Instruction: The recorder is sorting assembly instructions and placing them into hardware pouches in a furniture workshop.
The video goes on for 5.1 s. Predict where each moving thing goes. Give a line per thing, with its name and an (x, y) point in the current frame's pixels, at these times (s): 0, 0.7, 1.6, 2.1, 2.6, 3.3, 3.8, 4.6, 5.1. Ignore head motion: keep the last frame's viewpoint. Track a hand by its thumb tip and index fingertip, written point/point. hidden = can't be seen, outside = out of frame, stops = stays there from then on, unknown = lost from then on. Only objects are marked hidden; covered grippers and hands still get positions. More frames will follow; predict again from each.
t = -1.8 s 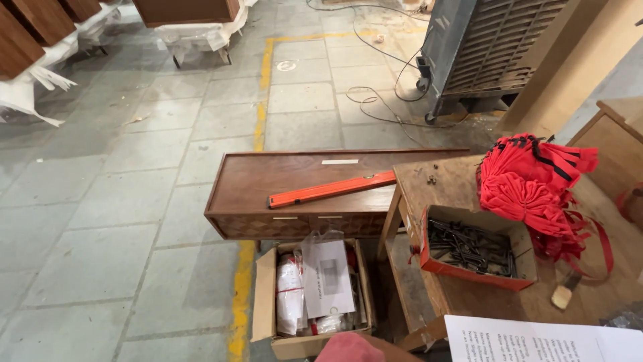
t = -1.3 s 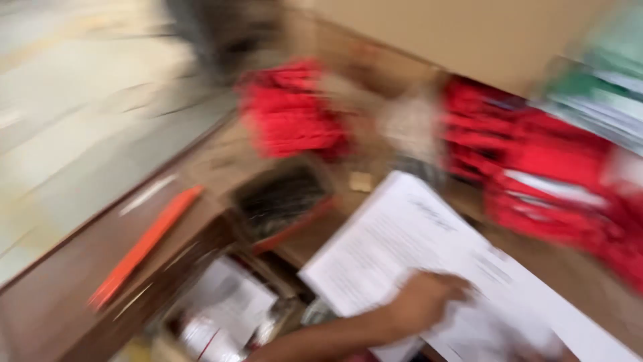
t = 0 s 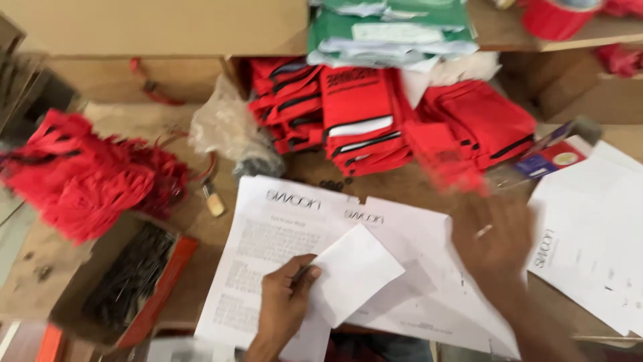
folded white instruction sheets: (356, 274) (431, 276) hidden hidden hidden (426, 287) (410, 289) (415, 290) (425, 285)
red hardware zip pouch: (444, 157) (339, 232) hidden hidden (368, 216) (347, 230) (339, 229) (365, 216) (374, 224)
left hand: (315, 271)/(316, 261) (370, 268)/(361, 241) unknown
right hand: (466, 207)/(460, 193) (437, 280)/(458, 240) unknown

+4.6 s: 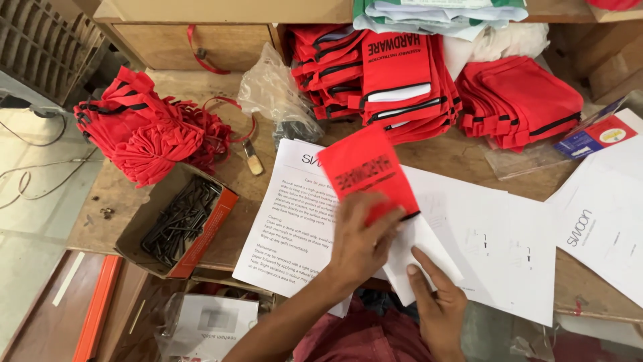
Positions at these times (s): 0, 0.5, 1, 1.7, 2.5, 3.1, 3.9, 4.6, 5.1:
red hardware zip pouch: (368, 177) (376, 189) (376, 194) (388, 202) (416, 199) (410, 199) (379, 64) (354, 123) (354, 123)
Swoon assembly diagram sheet: (462, 231) (462, 231) (462, 231) (462, 231) (462, 231) (462, 231) (462, 231) (462, 231) (401, 240)
left hand: (392, 222)/(394, 202) (403, 226)/(359, 191) (403, 231)/(364, 201) (405, 246)/(384, 205) (409, 261)/(399, 230) (386, 248)/(390, 224) (351, 278)/(351, 254) (319, 320)/(328, 294) (314, 289)/(313, 282)
right hand: (412, 271)/(416, 252) (418, 259)/(424, 241) (434, 258)/(435, 253) (427, 263)/(452, 219) (430, 263)/(446, 250) (431, 259)/(451, 236) (411, 73)/(425, 59) (392, 301)/(398, 261) (398, 270)/(394, 252)

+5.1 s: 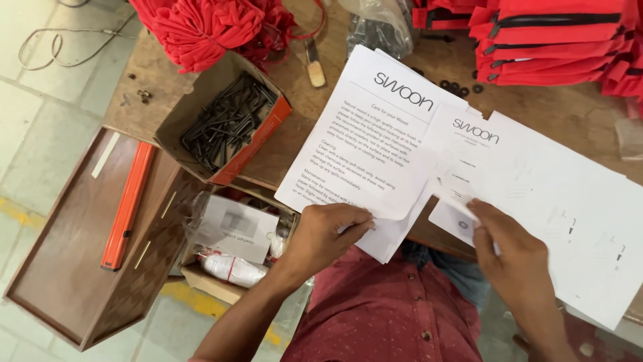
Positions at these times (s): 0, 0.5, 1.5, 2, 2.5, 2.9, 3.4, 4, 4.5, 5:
Swoon assembly diagram sheet: (497, 196) (477, 185) (479, 187) (482, 184) (487, 179) (478, 181) (484, 182) (487, 178) (442, 152) (343, 187)
Swoon wood care sheet: (364, 146) (361, 146) (363, 146) (360, 147) (360, 147) (362, 148) (366, 142) (359, 145) (333, 185) (300, 175)
left hand: (370, 226)/(370, 218) (373, 232)/(367, 224) (371, 228)/(369, 197) (382, 258)/(371, 205) (390, 282)/(416, 255) (363, 244)/(386, 220) (358, 232)/(369, 212) (347, 228)/(354, 218) (334, 238)/(349, 248) (337, 222)/(340, 228)
right hand: (472, 226)/(474, 205) (495, 210)/(501, 216) (496, 210)/(500, 217) (500, 208)/(503, 217) (501, 207)/(502, 219) (498, 211)/(500, 225) (502, 210)/(503, 228) (505, 208)/(505, 229) (461, 212)/(435, 189) (390, 235)/(372, 206)

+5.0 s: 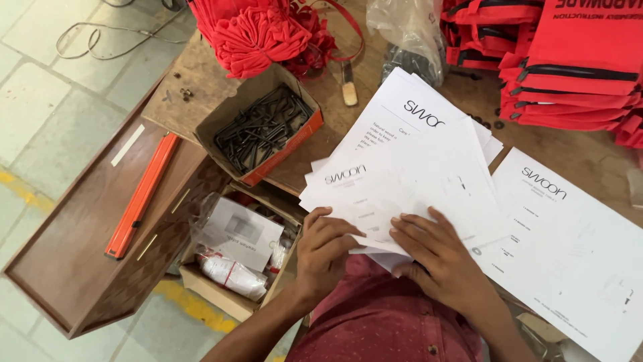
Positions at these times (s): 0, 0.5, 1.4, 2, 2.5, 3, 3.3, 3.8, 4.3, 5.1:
Swoon assembly diagram sheet: (412, 201) (423, 209) (525, 189) (522, 191) (510, 205) (463, 212) (453, 208) (452, 209) (450, 210) (459, 215)
Swoon wood care sheet: (327, 191) (382, 191) (502, 191) hidden hidden hidden hidden hidden hidden hidden
left hand: (356, 241)/(358, 247) (356, 197)/(337, 168) (430, 176)/(413, 153) (427, 150)/(419, 125) (417, 158)/(419, 143) (412, 157)/(415, 146) (408, 157)/(413, 146) (410, 156)/(413, 146) (412, 157)/(413, 147) (415, 159)/(423, 150)
right hand: (407, 259)/(394, 229) (430, 261)/(413, 226) (580, 214)/(602, 194) (600, 233)/(608, 220) (611, 234)/(623, 216) (496, 270)/(476, 228) (480, 269)/(450, 229) (457, 269)/(438, 224) (442, 220)/(466, 181) (477, 206)/(488, 187)

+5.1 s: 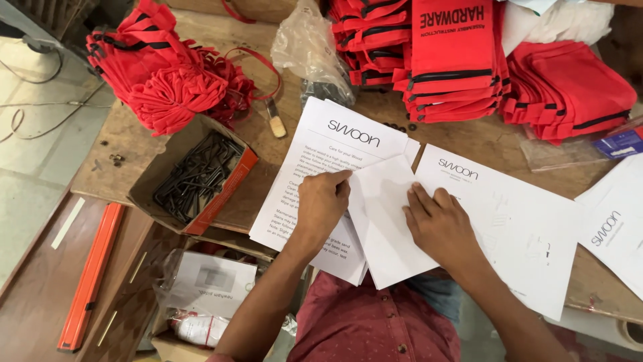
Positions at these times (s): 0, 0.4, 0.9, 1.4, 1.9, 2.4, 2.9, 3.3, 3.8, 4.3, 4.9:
Swoon assembly diagram sheet: (394, 221) (399, 220) (456, 169) (413, 192) (404, 202) (403, 201) (410, 202) (410, 198) (422, 211) (422, 214) (407, 204)
left hand: (345, 181)/(350, 171) (344, 178)/(349, 170) (417, 214)/(436, 190) (419, 272)/(417, 235) (412, 268)/(398, 251) (411, 268)/(410, 241) (426, 261)/(414, 245) (431, 229)/(447, 200) (425, 200)/(411, 155) (420, 195)/(435, 173) (366, 198)/(379, 185)
right hand: (408, 210)/(412, 191) (444, 274)/(453, 262) (463, 206)/(462, 207) (461, 223)/(456, 201) (434, 245)/(414, 213) (431, 244)/(409, 217) (454, 229)/(457, 193) (469, 244)/(455, 216) (463, 249)/(459, 218) (443, 215)/(458, 206) (552, 134)/(576, 121)

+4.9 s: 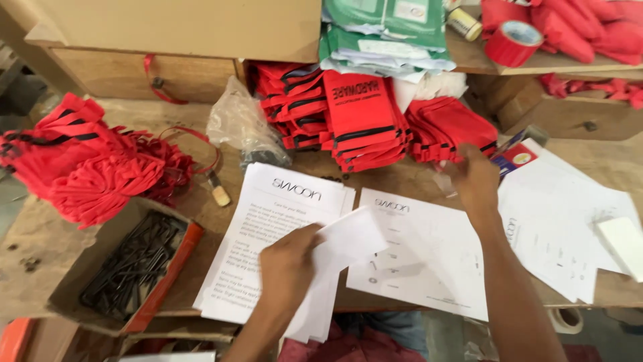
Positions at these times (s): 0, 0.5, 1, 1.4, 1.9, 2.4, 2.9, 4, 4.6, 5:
Swoon assembly diagram sheet: (347, 241) (332, 260) (346, 277) (337, 290) (373, 285) (438, 242) (404, 234) (452, 226) (394, 254) (390, 260)
red hardware zip pouch: (457, 126) (455, 118) (457, 117) (383, 141) (346, 217) (337, 216) (346, 212) (333, 213) (328, 208) (327, 206)
left hand: (311, 243)/(320, 229) (299, 256)/(302, 242) (318, 268)/(319, 255) (307, 281)/(303, 266) (336, 280)/(345, 255) (378, 243)/(383, 230) (391, 240)/(384, 232) (357, 238)/(351, 238) (362, 235)/(357, 236) (367, 218)/(363, 218)
right hand: (443, 167)/(455, 155) (460, 148)/(468, 136) (475, 129)/(478, 122) (410, 201)/(400, 174) (414, 277)/(403, 232) (451, 257)/(446, 245) (396, 247)/(389, 241) (448, 240)/(453, 229) (390, 274)/(394, 253) (391, 276)/(389, 261)

